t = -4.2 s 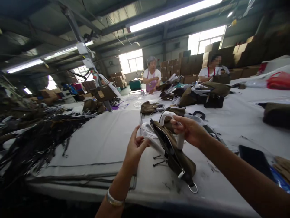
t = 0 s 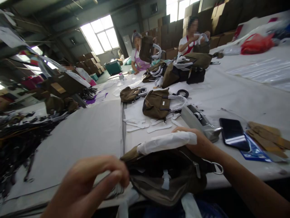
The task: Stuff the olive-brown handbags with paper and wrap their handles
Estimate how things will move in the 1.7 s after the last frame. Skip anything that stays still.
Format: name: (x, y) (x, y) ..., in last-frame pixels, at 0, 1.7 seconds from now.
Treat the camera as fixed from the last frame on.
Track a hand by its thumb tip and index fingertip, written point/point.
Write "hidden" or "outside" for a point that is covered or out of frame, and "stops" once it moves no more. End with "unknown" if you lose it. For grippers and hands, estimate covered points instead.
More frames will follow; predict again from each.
olive-brown handbag with white-wrapped handles: (165, 173) (162, 154)
right hand: (180, 139)/(175, 140) (169, 127)/(171, 131)

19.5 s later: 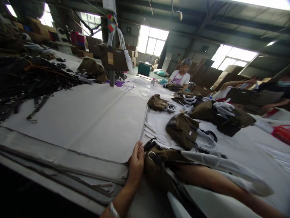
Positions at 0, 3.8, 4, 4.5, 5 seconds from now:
olive-brown handbag with white-wrapped handles: hidden (191, 194) (188, 195) (197, 193) (193, 196)
sheet of white stuffing paper: hidden outside outside (221, 186) (229, 198)
left hand: (143, 149)/(141, 143) outside outside/(229, 202) (202, 153)/(204, 152) (200, 183)/(213, 165)

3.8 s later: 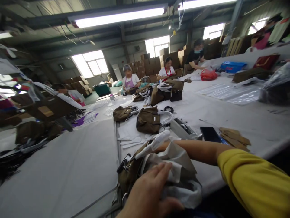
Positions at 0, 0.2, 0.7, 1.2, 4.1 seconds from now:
olive-brown handbag with white-wrapped handles: (140, 173) (149, 172) (148, 167) (149, 170) (164, 175)
sheet of white stuffing paper: (177, 170) (182, 168) (163, 147) (166, 152) hidden
left hand: (178, 209)/(171, 166) (170, 176)/(173, 152) (133, 142)/(143, 136) (156, 156)/(155, 138) (169, 183)/(167, 168)

